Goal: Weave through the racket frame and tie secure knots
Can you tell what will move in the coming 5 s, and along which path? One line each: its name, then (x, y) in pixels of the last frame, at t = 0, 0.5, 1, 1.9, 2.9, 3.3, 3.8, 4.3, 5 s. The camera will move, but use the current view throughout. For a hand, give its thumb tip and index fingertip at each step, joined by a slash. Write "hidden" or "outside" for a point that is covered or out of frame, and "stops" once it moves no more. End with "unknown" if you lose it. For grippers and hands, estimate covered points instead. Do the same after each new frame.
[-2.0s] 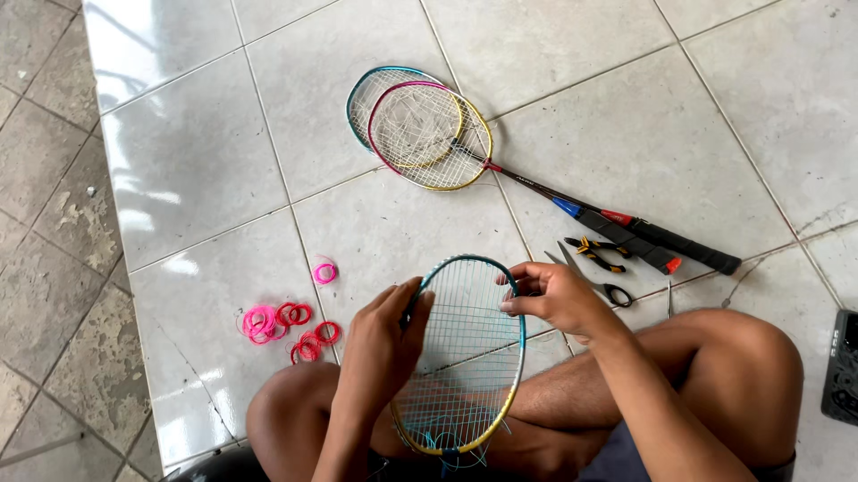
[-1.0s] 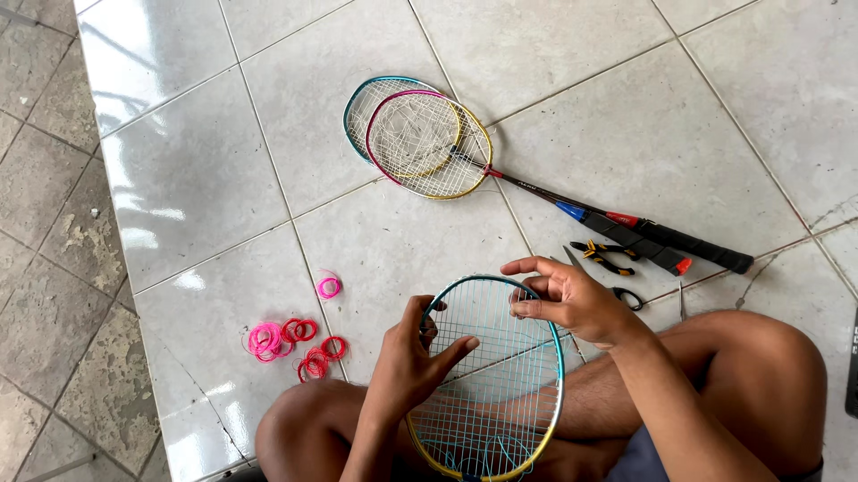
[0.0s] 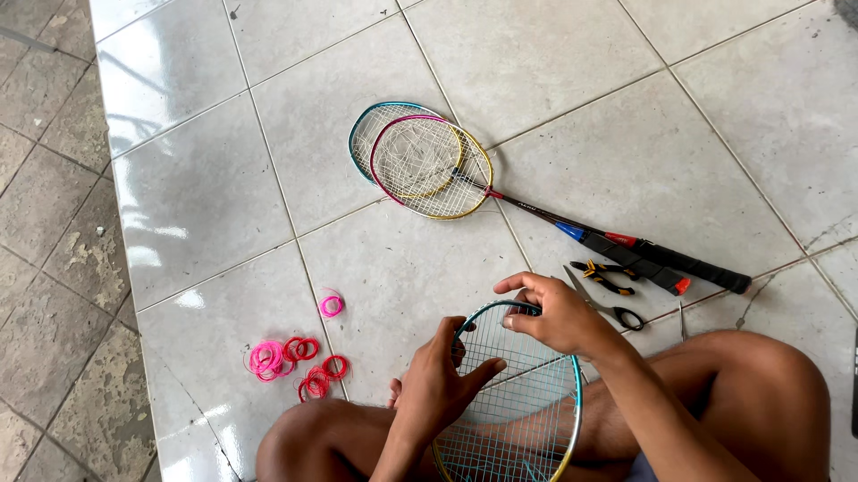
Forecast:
teal and yellow badminton racket with blue strings: (508, 399) (510, 407) (511, 420) (524, 384) (512, 380) (512, 379) (511, 379) (514, 389) (459, 414)
light blue racket string: (505, 324) (497, 327) (484, 334) (495, 329) (488, 330) (486, 330) (483, 330) (486, 312) (567, 380)
left hand: (502, 363)/(468, 332) (509, 370)/(474, 338) (511, 382)/(472, 346) (489, 343)/(494, 322) (478, 348)/(490, 320) (478, 347)/(489, 320) (476, 348)/(485, 319) (462, 332)/(462, 304) (447, 312)/(424, 321)
right hand: (504, 321)/(495, 295) (498, 324)/(487, 301) (489, 340)/(478, 317) (496, 325)/(494, 319) (492, 321)/(496, 328) (487, 321)/(492, 325) (484, 322)/(488, 322) (483, 321)/(481, 301) (571, 346)/(575, 329)

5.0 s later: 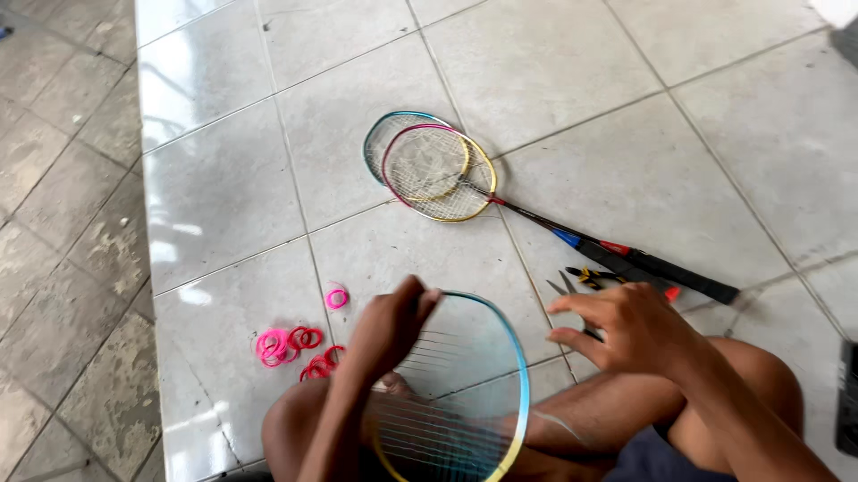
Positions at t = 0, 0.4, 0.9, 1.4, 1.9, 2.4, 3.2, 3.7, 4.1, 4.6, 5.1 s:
teal and yellow badminton racket with blue strings: (449, 391) (375, 361) (450, 354) (457, 360) (458, 361) (462, 369) (458, 363) (464, 362) (468, 361) (481, 363) (493, 370)
light blue racket string: (550, 361) (477, 344) (569, 236) (534, 313) (530, 313) (526, 329) (520, 320) (520, 321) (523, 319) stops
left hand: (443, 295)/(422, 305) (346, 264)/(329, 296) (449, 252)/(425, 269) (451, 264)/(431, 282) (453, 268)/(435, 286) (461, 277)/(442, 291) (436, 275)/(433, 275) (451, 290)/(453, 273) (466, 307)/(459, 266) (477, 307)/(469, 280) (493, 313)/(476, 274)
right hand: (554, 330)/(559, 315) (790, 218)/(808, 258) (603, 248)/(589, 232) (528, 310)/(529, 312) (529, 315)/(529, 315) (528, 333)/(523, 315) (526, 320)/(514, 308) (520, 322)/(522, 297) (529, 320)/(518, 289) (527, 313)/(518, 274) (529, 309)/(529, 264)

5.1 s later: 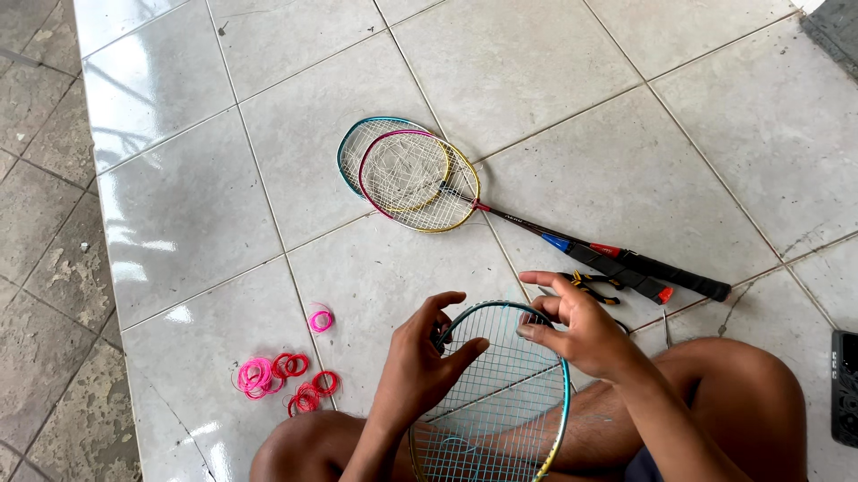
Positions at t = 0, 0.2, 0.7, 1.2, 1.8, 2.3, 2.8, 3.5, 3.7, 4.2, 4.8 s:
teal and yellow badminton racket with blue strings: (489, 400) (494, 402) (501, 405) (508, 407) (516, 409) (522, 404) (528, 402) (532, 408) (530, 408) (531, 410) (527, 375)
light blue racket string: (519, 335) (519, 339) (511, 335) (506, 335) (503, 336) (509, 331) (505, 330) (515, 334) (513, 334) (512, 333) (564, 308)
left hand: (485, 343)/(465, 299) (490, 344)/(471, 302) (498, 348)/(479, 307) (505, 349)/(473, 296) (495, 344)/(497, 333) (505, 345)/(506, 333) (494, 335)/(499, 337) (512, 353)/(515, 337) (498, 346)/(508, 340) (499, 342)/(509, 340) (495, 333)/(498, 301)
right hand: (521, 331)/(518, 280) (523, 333)/(509, 285) (514, 332)/(505, 285) (506, 333)/(495, 292) (504, 341)/(490, 303) (514, 334)/(500, 305) (507, 334)/(496, 308) (522, 334)/(494, 302) (519, 335)/(493, 309) (514, 335)/(495, 313) (567, 309)/(560, 310)

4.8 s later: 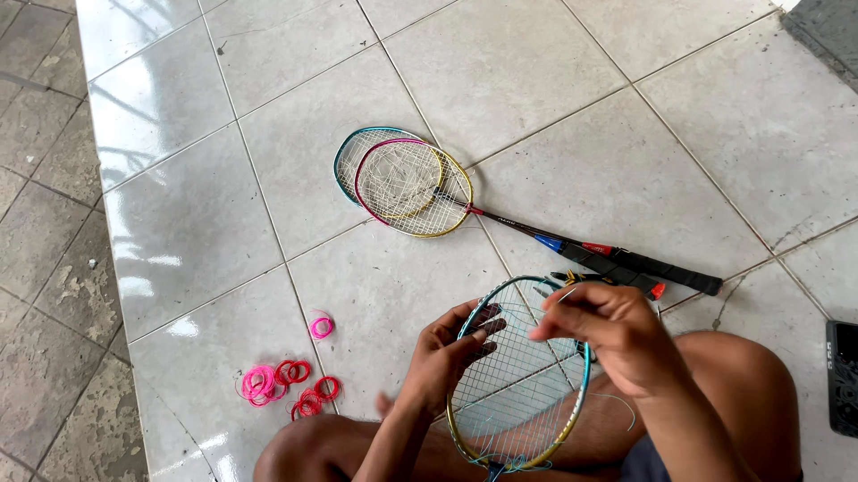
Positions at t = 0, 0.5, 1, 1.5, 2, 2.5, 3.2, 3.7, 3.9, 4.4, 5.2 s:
teal and yellow badminton racket with blue strings: (519, 375) (516, 377) (517, 378) (517, 396) (487, 411) (394, 396) (434, 400) (424, 401) (423, 404) (423, 396) (453, 405)
light blue racket string: (550, 308) (508, 309) (506, 315) (502, 305) (553, 346) (589, 258) (513, 332) (529, 335) (535, 334) (578, 254) (551, 261)
left hand: (486, 335)/(489, 304) (483, 341)/(496, 307) (489, 342)/(498, 306) (471, 321)/(505, 310) (487, 308)/(458, 330) (375, 297)/(357, 316) (424, 300)/(405, 316) (403, 298)/(384, 318) (399, 302)/(383, 323) (402, 302)/(406, 294) (448, 316)/(448, 318)
right hand: (552, 309)/(546, 310) (511, 307)/(512, 304) (512, 310)/(520, 315) (505, 316)/(495, 299) (600, 304)/(590, 306) (678, 221)/(693, 262) (557, 290)/(525, 313) (543, 299)/(600, 327) (557, 285)/(609, 316) (596, 259)/(593, 252) (568, 257)/(561, 253)

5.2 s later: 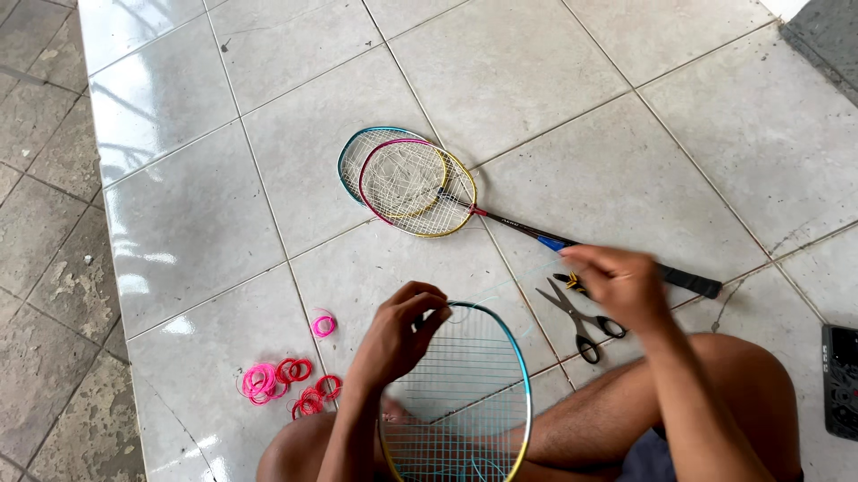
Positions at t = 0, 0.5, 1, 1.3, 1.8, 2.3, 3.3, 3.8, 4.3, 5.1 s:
teal and yellow badminton racket with blue strings: (454, 400) (427, 401) (452, 404) (451, 402) (455, 405) (452, 408) (468, 398) (475, 400) (491, 411) (510, 414)
light blue racket string: (552, 260) (578, 258) (520, 336) (528, 354) (525, 355) (512, 361) (514, 340) stops
left hand: (450, 312)/(451, 314) (407, 306)/(406, 292) (436, 318)/(439, 312) (436, 317)/(439, 311) (441, 320)/(443, 313) (438, 319)/(439, 311) (456, 328)/(453, 301) (464, 346)/(451, 318) (486, 347)/(473, 320) (503, 351)/(489, 320)
right hand: (570, 256)/(562, 252) (658, 223)/(666, 226) (524, 338)/(518, 340) (534, 352)/(539, 363) (524, 356)/(532, 366) (516, 364)/(528, 358) (520, 340)/(509, 297) (512, 338)/(506, 293) (513, 338)/(507, 294) (514, 338)/(507, 284)

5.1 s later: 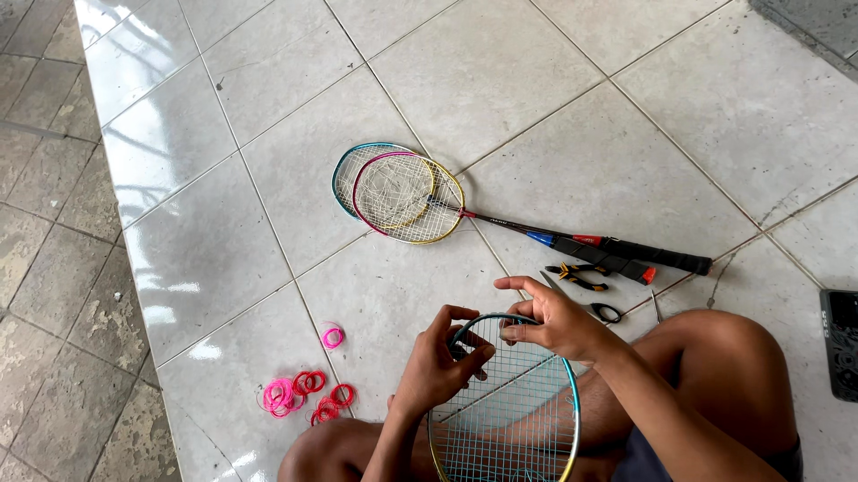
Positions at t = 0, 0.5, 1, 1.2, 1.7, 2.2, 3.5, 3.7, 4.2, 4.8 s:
teal and yellow badminton racket with blue strings: (504, 408) (506, 408) (515, 407) (514, 408) (517, 405) (524, 402) (522, 402) (525, 392) (514, 385) (511, 384)
light blue racket string: (504, 335) (499, 340) (503, 340) (500, 339) (495, 337) (491, 332) (486, 326) (509, 349) (488, 329) (490, 331)
left hand: (491, 349)/(477, 322) (485, 348)/(472, 328) (491, 349)/(486, 322) (487, 342)/(495, 338) (484, 365)/(488, 329) (475, 348)/(484, 344) (485, 353)/(485, 325) (486, 347)/(486, 319) (480, 354)/(490, 328) (484, 357)/(494, 326)
right hand: (502, 336)/(494, 286) (501, 337)/(493, 300) (503, 337)/(493, 307) (500, 341)/(491, 308) (498, 338)/(486, 308) (488, 339)/(478, 316) (478, 327)/(481, 322) (515, 337)/(515, 345) (493, 323)/(497, 326) (492, 330)/(496, 333)

